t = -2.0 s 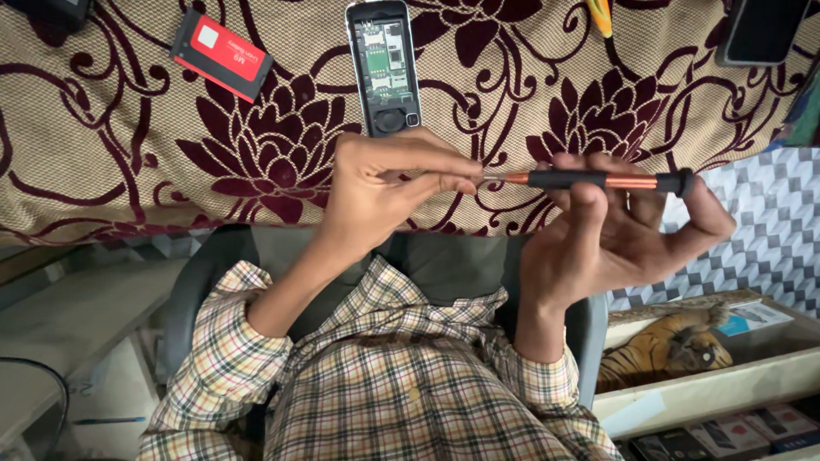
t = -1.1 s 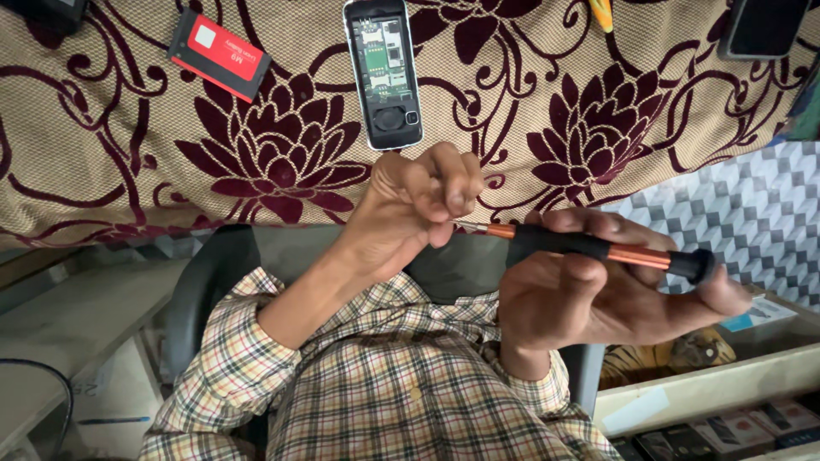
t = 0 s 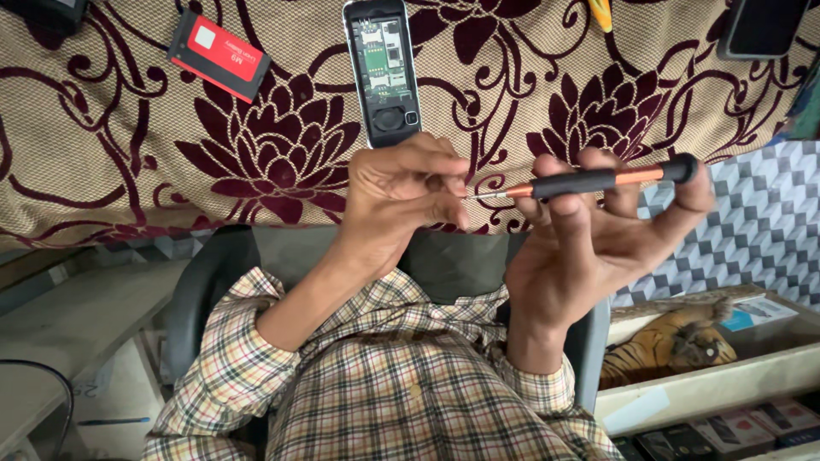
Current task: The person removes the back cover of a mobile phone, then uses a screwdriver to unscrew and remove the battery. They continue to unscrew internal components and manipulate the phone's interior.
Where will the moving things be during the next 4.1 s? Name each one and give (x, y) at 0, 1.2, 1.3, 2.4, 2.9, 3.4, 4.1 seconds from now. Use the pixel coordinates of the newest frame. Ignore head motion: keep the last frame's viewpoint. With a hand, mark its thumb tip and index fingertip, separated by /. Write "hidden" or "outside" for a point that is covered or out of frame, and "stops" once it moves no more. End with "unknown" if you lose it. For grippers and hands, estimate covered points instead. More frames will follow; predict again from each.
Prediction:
black and orange screwdriver: (592, 181) (514, 105) (513, 107) (466, 128) (453, 148) (446, 154) (452, 140)
mobile phone with exposed circuit board: (382, 72) (374, 71) stops
left hand: (464, 202)/(462, 167) (404, 168)/(420, 120) (405, 166)/(420, 120) (406, 158)/(415, 121) (406, 156)/(414, 121) (408, 159)/(414, 125) (414, 158)/(415, 125)
right hand: (569, 192)/(687, 171) (493, 116)/(583, 96) (491, 115)/(582, 96) (443, 139)/(511, 135) (455, 158)/(504, 160) (447, 157)/(480, 157) (456, 144)/(485, 141)

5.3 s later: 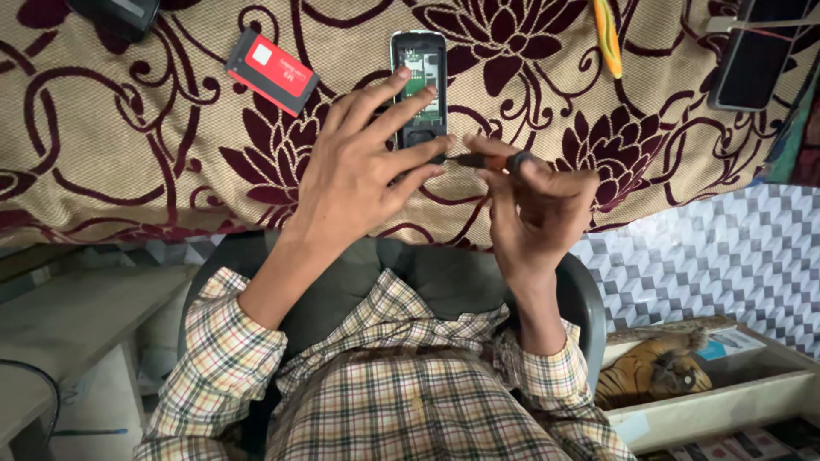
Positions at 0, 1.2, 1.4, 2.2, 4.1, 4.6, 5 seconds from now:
left hand: (441, 174)/(444, 147) (440, 174)/(448, 148) (441, 174)/(447, 150) (446, 181)/(452, 151) (406, 149)/(405, 119) (403, 151)/(402, 118) (411, 138)/(409, 105)
right hand: (495, 167)/(532, 170) (493, 176)/(530, 181) (495, 172)/(543, 181) (482, 181)/(519, 187) unknown

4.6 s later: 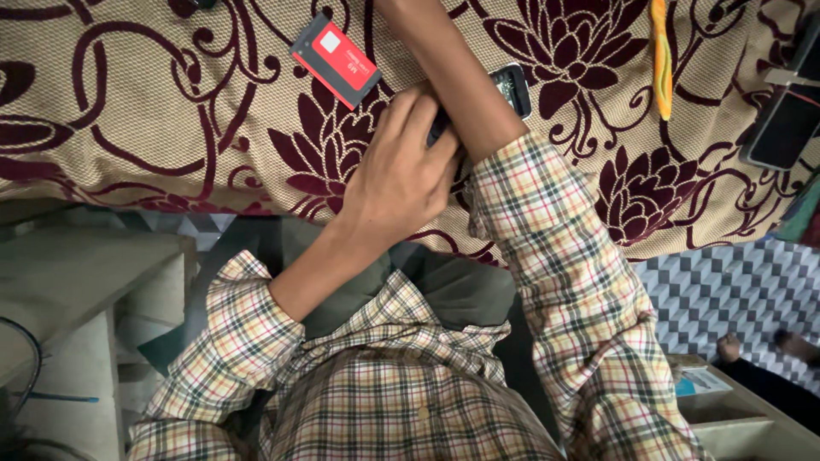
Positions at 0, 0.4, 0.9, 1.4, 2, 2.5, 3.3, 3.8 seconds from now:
black and orange screwdriver: hidden hidden (585, 133) (578, 137) (577, 142) (591, 153) (589, 165) (593, 168)
mobile phone with exposed circuit board: (482, 105) (463, 111) (484, 126) (480, 132) (478, 132) stops
left hand: (446, 159)/(451, 128) (458, 148)/(464, 117) (452, 159)/(488, 99) (445, 162)/(484, 101) (445, 162)/(486, 105) (445, 163)/(484, 111) (451, 166)/(480, 125) (452, 165)/(479, 127)

